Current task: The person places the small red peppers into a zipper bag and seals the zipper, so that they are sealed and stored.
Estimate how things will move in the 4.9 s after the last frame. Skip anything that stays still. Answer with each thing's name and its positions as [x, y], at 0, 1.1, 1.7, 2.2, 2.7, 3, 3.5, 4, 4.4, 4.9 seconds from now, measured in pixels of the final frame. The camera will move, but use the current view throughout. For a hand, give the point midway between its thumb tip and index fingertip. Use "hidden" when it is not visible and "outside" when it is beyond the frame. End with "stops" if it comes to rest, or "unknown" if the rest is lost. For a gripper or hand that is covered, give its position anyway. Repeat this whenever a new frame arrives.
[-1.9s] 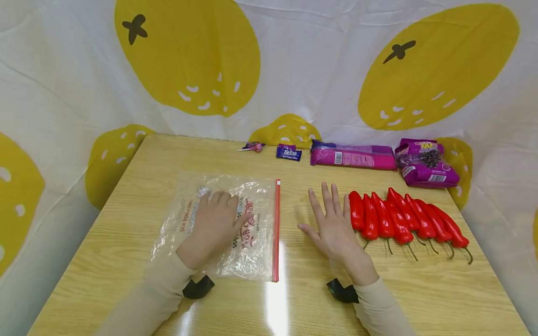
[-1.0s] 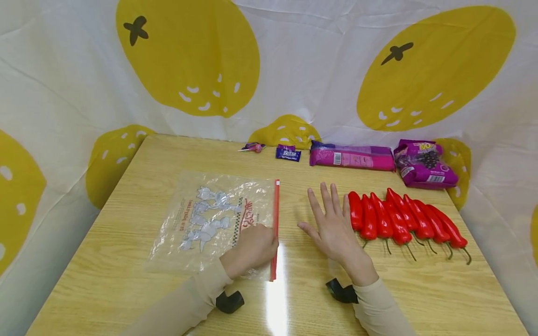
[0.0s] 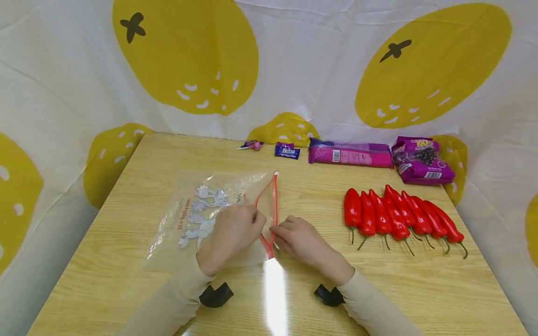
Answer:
small red pepper: [352, 208] [352, 208] [348, 207] [303, 208] [278, 197] [257, 224] [210, 214] [192, 212] stops
left hand: [252, 223] [237, 215] [241, 217] [247, 220] [246, 218] [250, 220] [256, 218] [254, 217] [244, 214] [243, 212]
right hand: [272, 236] [329, 223] [361, 239] [330, 226] [311, 216] [286, 228] [257, 216] unknown

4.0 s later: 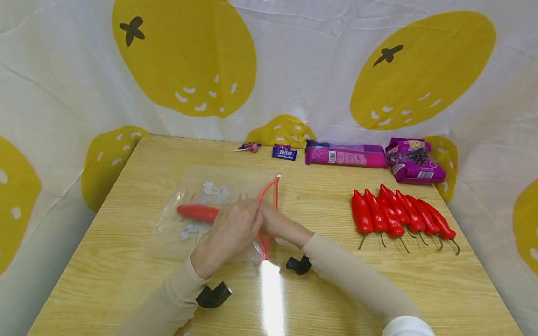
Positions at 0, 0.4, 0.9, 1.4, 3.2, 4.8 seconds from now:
small red pepper: [361, 213] [361, 213] [358, 211] [353, 212] [205, 198] [205, 198]
small red pepper: [376, 212] [376, 212] [376, 212] [376, 212] [376, 212] [363, 209]
left hand: [254, 217] [245, 214] [243, 212] [244, 213] [251, 214] [245, 213]

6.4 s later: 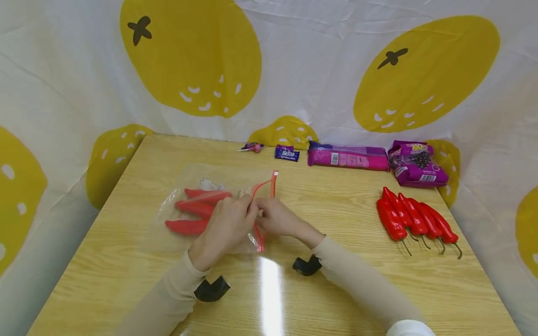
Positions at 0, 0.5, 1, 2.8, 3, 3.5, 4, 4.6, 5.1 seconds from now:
small red pepper: [391, 220] [386, 215] [386, 220] [216, 181] stops
small red pepper: [398, 207] [398, 207] [398, 207] [398, 207] [398, 207] [393, 207] [388, 207] [324, 200] [245, 232]

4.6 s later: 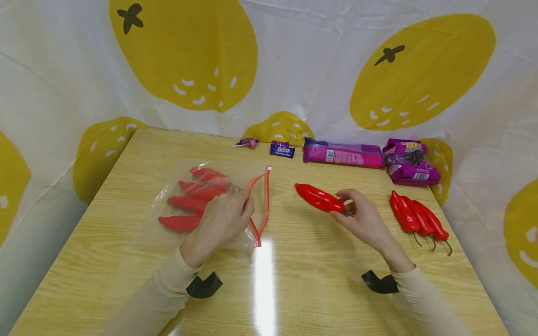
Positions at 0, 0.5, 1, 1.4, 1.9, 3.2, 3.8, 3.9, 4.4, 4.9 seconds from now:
small red pepper: [319, 198] [239, 230] [190, 238] [182, 237] stops
small red pepper: [404, 213] [404, 213] [404, 213] [404, 213] [402, 211] [291, 201] [215, 191] [213, 191] [206, 192] [206, 192]
right hand: [335, 208] [254, 223] [241, 219] [326, 205] [409, 222] [303, 207] [238, 206] [236, 204] [261, 198] [408, 202]

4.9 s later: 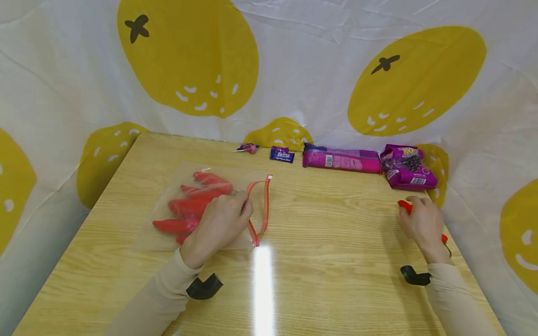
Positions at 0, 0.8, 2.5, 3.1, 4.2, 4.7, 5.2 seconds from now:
small red pepper: [408, 207] [410, 214] [195, 208] hidden hidden hidden hidden
small red pepper: [444, 237] [444, 237] [444, 237] [444, 237] [296, 202] [232, 211] [208, 221]
right hand: [405, 205] [420, 225] [235, 198] [409, 203] [308, 206] [246, 216] unknown

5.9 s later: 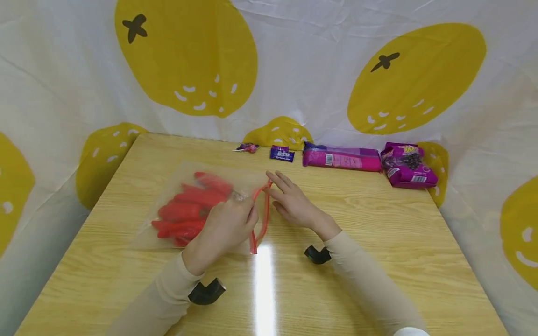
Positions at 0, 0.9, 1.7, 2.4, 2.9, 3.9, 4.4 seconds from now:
clear Toy Story zipper bag: [204, 212] [277, 223] [277, 241] [272, 243] [272, 242] [276, 239] [305, 236]
left hand: [248, 214] [239, 246] [232, 184] [296, 195] [319, 201] [339, 196] [264, 202]
right hand: [269, 197] [348, 215] [331, 184] [319, 200] [321, 203] [344, 191] [397, 188]

